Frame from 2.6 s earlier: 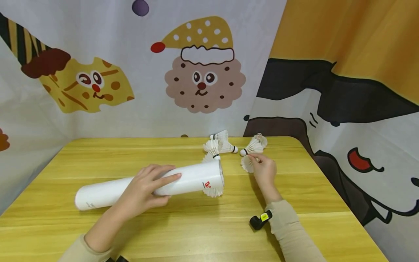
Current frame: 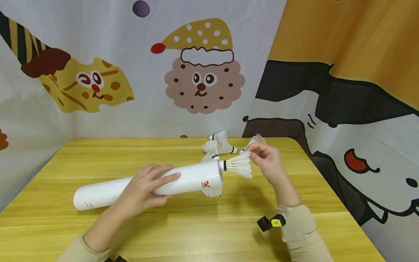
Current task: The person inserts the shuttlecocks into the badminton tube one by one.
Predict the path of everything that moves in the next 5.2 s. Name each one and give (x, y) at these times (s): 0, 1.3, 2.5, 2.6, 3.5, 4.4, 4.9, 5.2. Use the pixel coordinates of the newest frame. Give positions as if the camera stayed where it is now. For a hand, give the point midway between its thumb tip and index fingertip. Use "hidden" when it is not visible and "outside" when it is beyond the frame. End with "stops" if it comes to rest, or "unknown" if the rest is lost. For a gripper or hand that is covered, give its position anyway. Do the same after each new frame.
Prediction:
white feather shuttlecock: (237, 165) (222, 176) hidden hidden hidden hidden hidden hidden
right hand: (249, 154) (221, 167) (234, 154) (240, 150) (263, 148) (261, 150) stops

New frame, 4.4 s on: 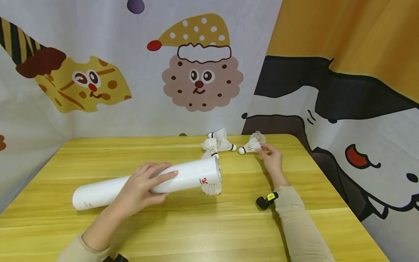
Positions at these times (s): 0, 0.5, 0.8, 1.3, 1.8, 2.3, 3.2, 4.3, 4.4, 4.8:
white feather shuttlecock: (251, 146) (250, 149) (248, 147) (246, 146) (239, 151) (228, 159) (220, 166) hidden hidden hidden
right hand: (261, 147) (260, 149) (259, 148) (258, 148) (255, 155) (243, 163) (228, 174) (216, 175) (217, 175) (229, 162)

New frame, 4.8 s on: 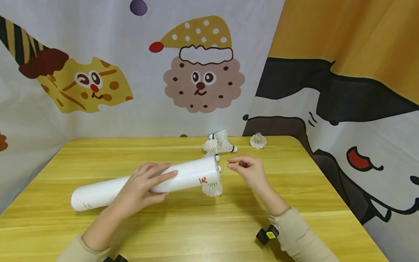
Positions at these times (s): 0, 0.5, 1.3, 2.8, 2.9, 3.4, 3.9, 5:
white feather shuttlecock: (258, 141) (258, 141) (258, 141) (256, 147) (255, 149) (250, 149) (244, 148) (223, 169)
right hand: (230, 163) (251, 151) (268, 145) (267, 146) (266, 147) (262, 146) (258, 143) (230, 159)

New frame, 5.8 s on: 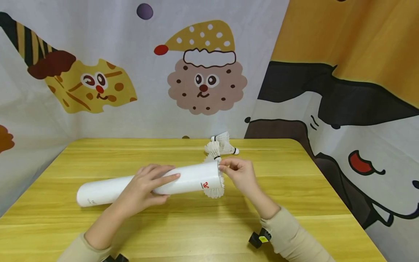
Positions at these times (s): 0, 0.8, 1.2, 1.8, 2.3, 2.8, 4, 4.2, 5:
white feather shuttlecock: (213, 150) (213, 150) (213, 150) (213, 150) (213, 150) (213, 150) (215, 154) (217, 155) (229, 149)
right hand: (220, 167) (219, 168) (219, 165) (230, 151) (224, 142) (218, 140) (218, 148) (220, 149) (238, 146)

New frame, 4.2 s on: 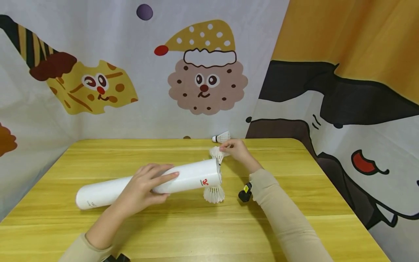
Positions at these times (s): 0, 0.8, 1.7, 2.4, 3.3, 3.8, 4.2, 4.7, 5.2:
white feather shuttlecock: (217, 155) (229, 150) (228, 163) (222, 167) (222, 172) hidden hidden hidden hidden
right hand: (221, 149) (239, 146) (239, 164) (229, 175) (223, 180) (218, 181) (220, 179) (232, 152) (233, 145)

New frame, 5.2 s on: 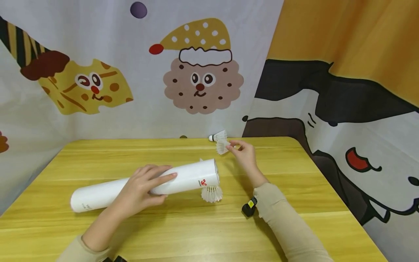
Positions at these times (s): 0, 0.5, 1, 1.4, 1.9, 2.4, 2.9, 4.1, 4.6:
white feather shuttlecock: (223, 148) (223, 148) (222, 148) (222, 149) (226, 151) (232, 150) (232, 151) (232, 159) (222, 167)
right hand: (229, 144) (226, 143) (224, 144) (225, 145) (231, 145) (237, 143) (238, 142) (241, 147) (225, 156)

